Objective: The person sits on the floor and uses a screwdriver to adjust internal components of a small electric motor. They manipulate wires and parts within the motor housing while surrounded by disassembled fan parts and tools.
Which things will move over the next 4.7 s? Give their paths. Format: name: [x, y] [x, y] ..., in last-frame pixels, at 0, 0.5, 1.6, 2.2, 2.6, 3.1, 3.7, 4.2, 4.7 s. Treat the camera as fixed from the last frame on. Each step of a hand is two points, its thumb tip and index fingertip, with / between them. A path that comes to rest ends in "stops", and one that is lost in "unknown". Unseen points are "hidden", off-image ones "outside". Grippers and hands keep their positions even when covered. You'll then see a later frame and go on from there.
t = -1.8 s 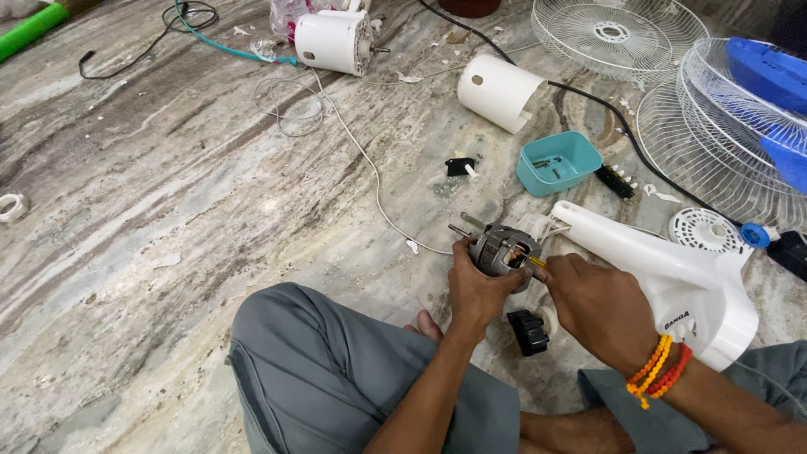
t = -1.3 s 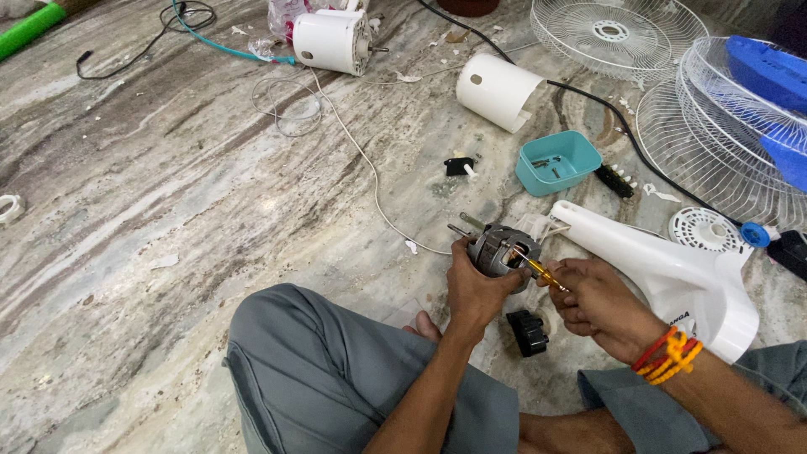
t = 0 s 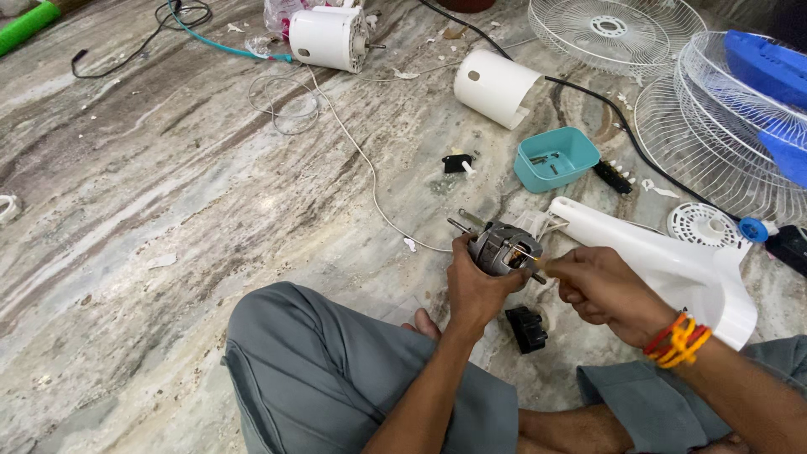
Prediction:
right hand: [546, 266]/[557, 283] [544, 284]/[561, 289] [552, 284]/[548, 261] [549, 260]/[546, 281] [546, 281]/[550, 271] [543, 268]/[547, 273] [549, 281]/[560, 278] [558, 259]/[552, 278] [546, 283]/[553, 270]

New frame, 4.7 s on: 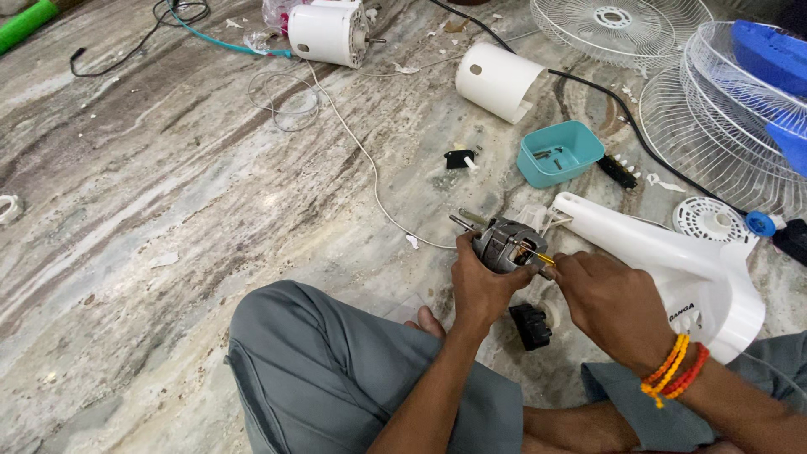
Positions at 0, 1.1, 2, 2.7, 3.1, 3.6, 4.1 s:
right hand: [553, 278]/[560, 265] [548, 273]/[572, 276] [556, 267]/[566, 258] [558, 257]/[559, 272] [553, 272]/[577, 277] [562, 254]/[549, 273] [545, 274]/[572, 278]

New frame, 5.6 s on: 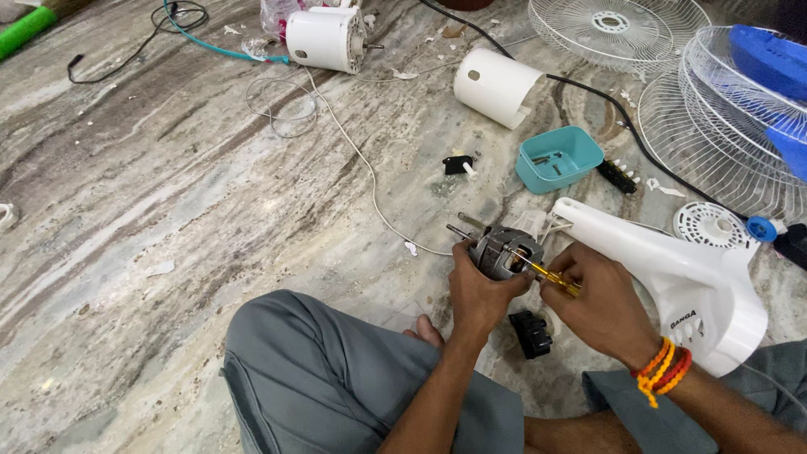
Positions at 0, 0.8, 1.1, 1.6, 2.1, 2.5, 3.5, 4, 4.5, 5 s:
right hand: [545, 283]/[555, 272] [555, 266]/[545, 280] [545, 285]/[550, 279] [551, 271]/[540, 288] [537, 281]/[561, 285] [552, 273]/[542, 292] [550, 268]/[548, 282] [542, 289]/[553, 283] [556, 271]/[541, 283] [545, 286]/[557, 283]

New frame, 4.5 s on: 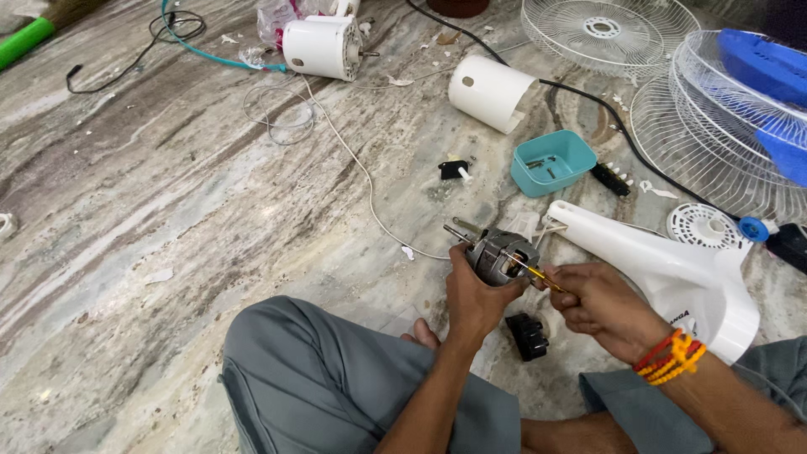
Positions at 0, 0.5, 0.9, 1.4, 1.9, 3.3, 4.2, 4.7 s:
right hand: [553, 275]/[539, 287] [542, 289]/[555, 286] [546, 273]/[541, 297] [538, 285]/[556, 293] [554, 274]/[545, 296] [549, 290]/[556, 279] [543, 294]/[556, 293] [550, 274]/[548, 300]

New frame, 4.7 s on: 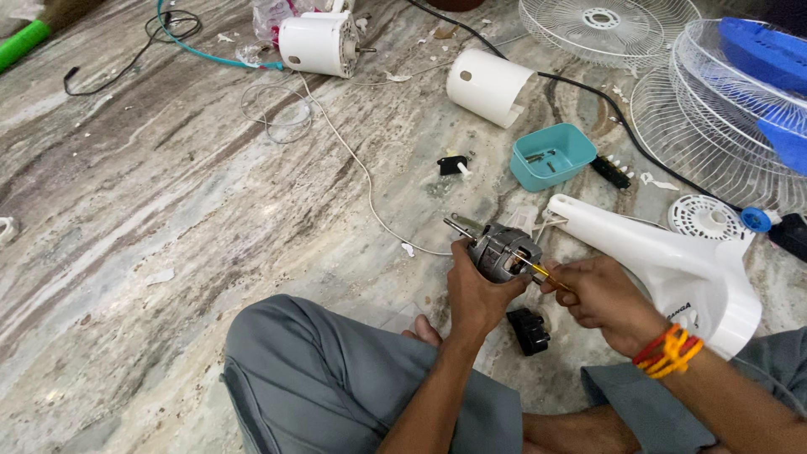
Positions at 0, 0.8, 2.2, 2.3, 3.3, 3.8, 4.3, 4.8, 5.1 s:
right hand: [549, 268]/[546, 294] [546, 274]/[551, 282] [547, 265]/[540, 286] [540, 277]/[549, 278] [550, 265]/[542, 286] [540, 281]/[558, 284] [548, 264]/[550, 292] [545, 287]/[554, 283] [538, 279]/[556, 289]

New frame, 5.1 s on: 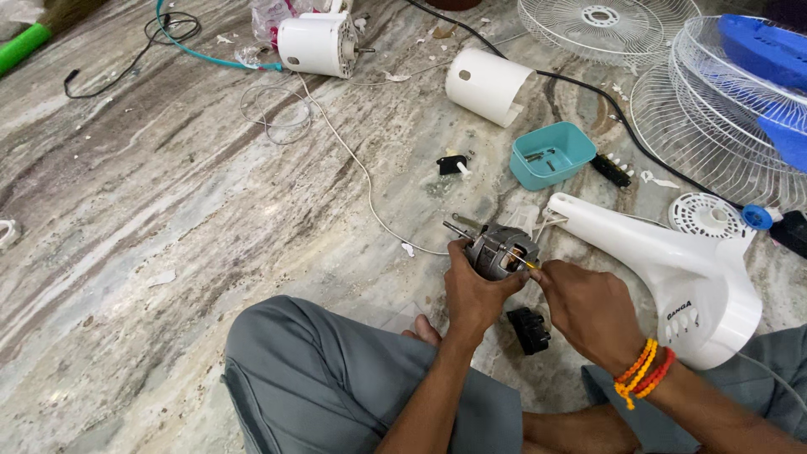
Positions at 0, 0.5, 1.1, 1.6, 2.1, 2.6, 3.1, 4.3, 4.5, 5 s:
right hand: [536, 278]/[553, 288] [535, 276]/[543, 278] [541, 267]/[539, 285] [540, 283]/[549, 281] [546, 266]/[540, 288] [538, 286]/[556, 287] [547, 269]/[544, 292] [543, 272]/[538, 293] [533, 278]/[546, 281] [538, 281]/[547, 275]

